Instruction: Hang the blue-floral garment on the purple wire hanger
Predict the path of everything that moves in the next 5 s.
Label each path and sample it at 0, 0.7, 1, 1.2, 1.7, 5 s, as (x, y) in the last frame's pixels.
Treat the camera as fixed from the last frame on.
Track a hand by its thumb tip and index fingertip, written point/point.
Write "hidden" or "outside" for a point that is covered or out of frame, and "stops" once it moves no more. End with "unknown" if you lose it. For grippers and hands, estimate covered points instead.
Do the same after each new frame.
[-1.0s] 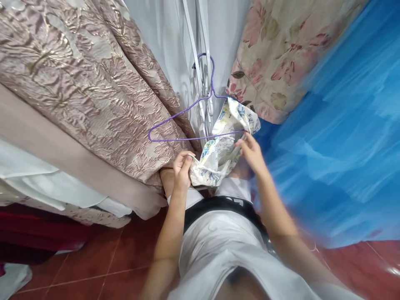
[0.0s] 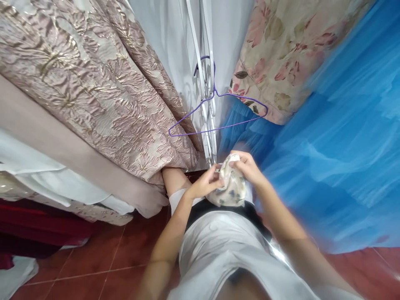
blue-floral white garment: (227, 183) (211, 163) (207, 157) (208, 158) (213, 160) (191, 155)
left hand: (225, 183)/(227, 172) (168, 157)/(170, 160) (157, 129)/(162, 129) (165, 119)/(168, 119) (184, 116)/(182, 116) unknown
right hand: (226, 164)/(228, 167) (239, 135)/(235, 136) (239, 138)/(238, 141) (239, 141)/(236, 142) (253, 140)/(249, 141) (208, 180)/(211, 184)

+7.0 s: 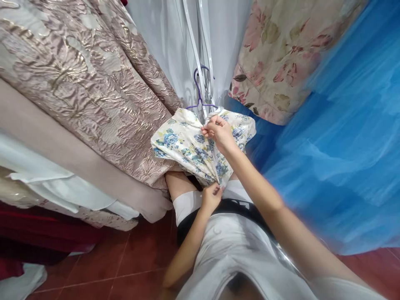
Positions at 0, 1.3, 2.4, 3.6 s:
blue-floral white garment: (203, 148) (206, 151) (218, 186) (207, 151)
left hand: (222, 188)/(219, 194) (188, 108)/(190, 113) (222, 173)/(222, 169) (159, 117)/(158, 114)
right hand: (205, 128)/(213, 127) (204, 134)/(214, 136) (220, 173)/(223, 177) (226, 117)/(229, 122)

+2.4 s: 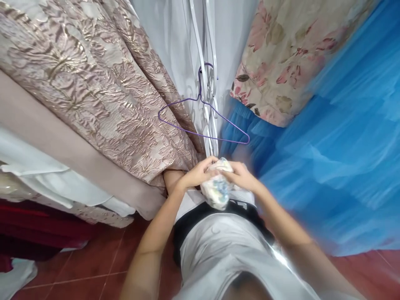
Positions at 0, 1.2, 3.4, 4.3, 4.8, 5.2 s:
blue-floral white garment: (216, 185) (206, 150) (202, 151) (207, 152) (206, 150) (211, 144)
left hand: (221, 172)/(220, 168) (158, 114)/(158, 110) unknown
right hand: (219, 172)/(221, 177) (227, 117)/(229, 121) (216, 170)/(213, 168) (212, 174)/(212, 176) (209, 168)/(211, 169) (211, 174)/(213, 178)

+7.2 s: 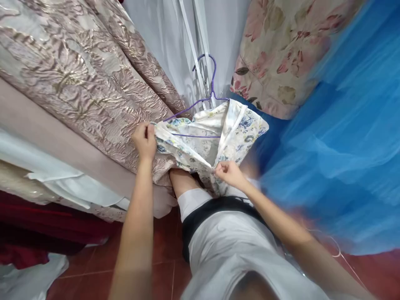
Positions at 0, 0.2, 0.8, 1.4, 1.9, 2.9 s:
blue-floral white garment: (214, 143) (220, 143) (237, 146) (242, 152) (228, 187) (206, 160)
left hand: (152, 124)/(156, 128) (171, 142)/(175, 143) (223, 161)/(226, 161) (244, 167)/(248, 168) (238, 174)/(238, 170) unknown
right hand: (215, 172)/(218, 175) (218, 176)/(222, 179) (241, 148)/(256, 133) (248, 148)/(252, 139) (233, 179)/(233, 181) (233, 135)/(230, 132)

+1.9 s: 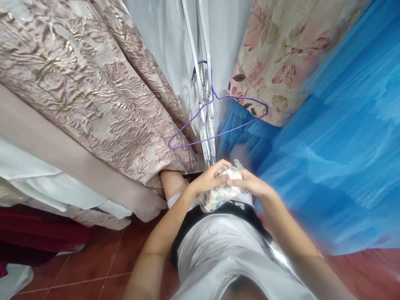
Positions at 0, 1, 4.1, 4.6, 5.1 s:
blue-floral white garment: (222, 190) (200, 162) (190, 156) (195, 156) (196, 154)
right hand: (228, 182)/(227, 184) (228, 138)/(225, 135) (210, 181)/(212, 180) (212, 172)/(215, 173) (211, 174)/(213, 180)

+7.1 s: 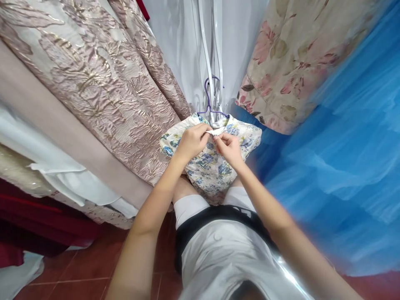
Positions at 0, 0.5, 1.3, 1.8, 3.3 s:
blue-floral white garment: (210, 157) (211, 156) (219, 156) (225, 188) (231, 166)
left hand: (207, 134)/(212, 134) (215, 128)/(215, 131) unknown
right hand: (213, 135)/(215, 144) (215, 135)/(218, 143) (213, 181)/(217, 185) (221, 184)/(214, 189) (243, 121)/(245, 124)

